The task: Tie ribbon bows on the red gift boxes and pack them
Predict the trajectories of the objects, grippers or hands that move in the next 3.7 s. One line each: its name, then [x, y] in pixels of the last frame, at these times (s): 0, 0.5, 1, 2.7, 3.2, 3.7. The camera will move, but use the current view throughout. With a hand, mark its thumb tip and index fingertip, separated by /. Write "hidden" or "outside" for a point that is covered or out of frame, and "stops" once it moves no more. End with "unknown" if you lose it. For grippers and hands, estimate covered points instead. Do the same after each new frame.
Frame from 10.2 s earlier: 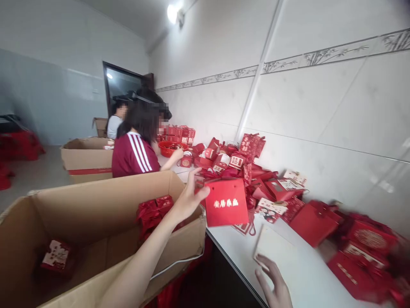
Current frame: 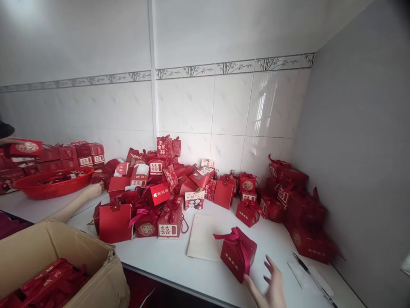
red gift box with magenta ribbon bow: [238, 254] [236, 254] [235, 258] [239, 218] [242, 223] [245, 224]
left hand: [183, 258]/[183, 244] [222, 296]/[226, 289] [212, 259]/[205, 273] [232, 218]/[231, 207] [234, 218]/[231, 204] [242, 224]/[235, 210]
right hand: [251, 271]/[265, 255] [238, 257]/[250, 236] [240, 276]/[253, 231] unknown

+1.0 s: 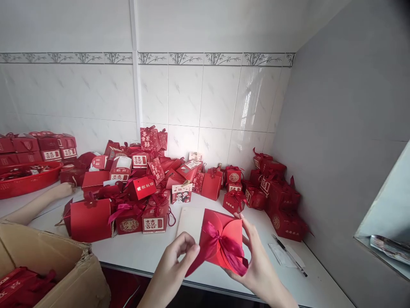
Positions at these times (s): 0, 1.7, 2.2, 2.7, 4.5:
red gift box with magenta ribbon bow: [222, 241] [225, 208] [228, 211] [231, 213] [231, 213]
left hand: [199, 245]/[192, 260] [219, 208]/[218, 198] [221, 207]/[218, 195] [228, 212]/[222, 201] [228, 212]/[221, 203]

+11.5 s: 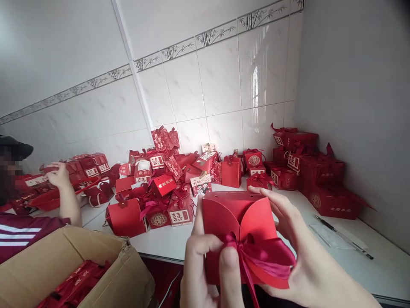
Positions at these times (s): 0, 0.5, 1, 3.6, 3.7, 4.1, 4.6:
red gift box with magenta ribbon bow: [242, 240] [253, 192] [246, 193] [249, 195] stops
left hand: [220, 230]/[226, 242] [242, 183]/[242, 188] [235, 188]/[235, 192] [238, 190]/[240, 195] stops
right hand: [250, 259]/[257, 190] [258, 196]/[263, 176] [250, 203]/[255, 182] unknown

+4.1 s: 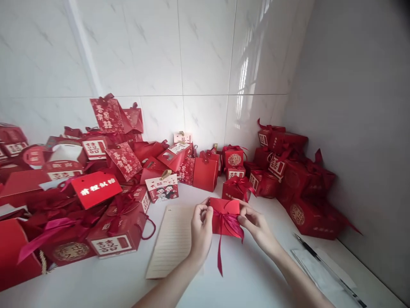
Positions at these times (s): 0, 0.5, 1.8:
red gift box with magenta ribbon bow: [224, 217] [225, 217] [197, 265]
left hand: [210, 207]/[211, 212] [212, 207]/[211, 212] [174, 250]/[175, 258]
right hand: [236, 213]/[244, 224] [239, 212]/[244, 221] [211, 289]/[216, 229]

